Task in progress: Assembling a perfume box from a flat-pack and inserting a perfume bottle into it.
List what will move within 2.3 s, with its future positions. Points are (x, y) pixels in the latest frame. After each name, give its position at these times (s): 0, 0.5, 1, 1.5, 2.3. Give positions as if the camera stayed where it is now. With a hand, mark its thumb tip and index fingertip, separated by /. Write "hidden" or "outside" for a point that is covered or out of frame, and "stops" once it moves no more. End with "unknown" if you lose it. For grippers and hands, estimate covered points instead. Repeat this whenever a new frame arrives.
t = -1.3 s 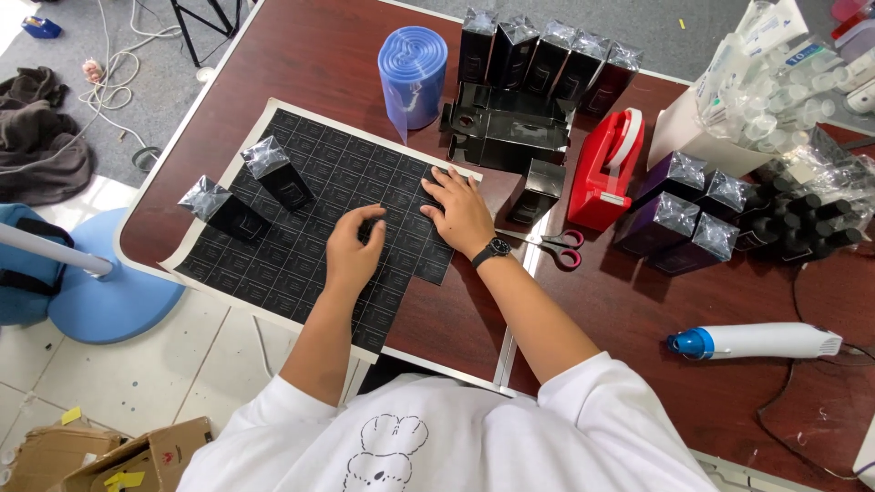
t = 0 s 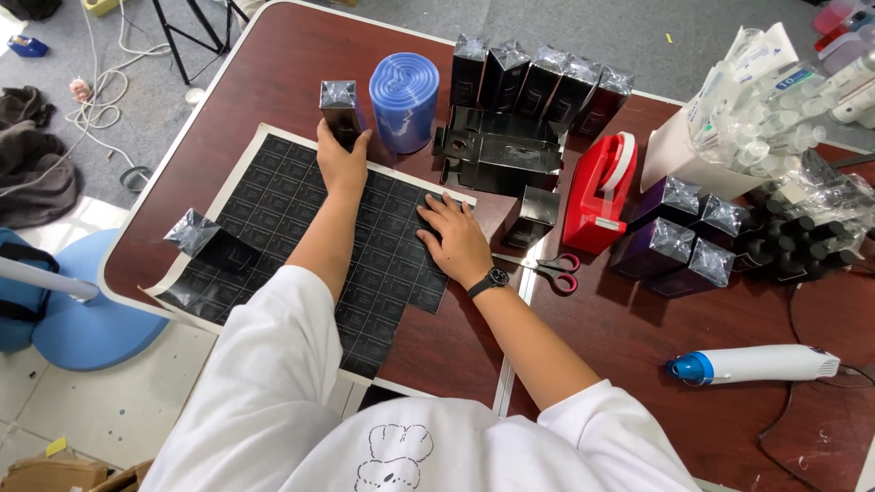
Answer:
black shrink-wrapped perfume box: (213, 243) (213, 243) (207, 230) (275, 127) (306, 97)
left hand: (369, 131)/(330, 117) (374, 174)/(323, 153) (260, 229)/(177, 235) (317, 135)/(248, 123) (311, 129)/(270, 107)

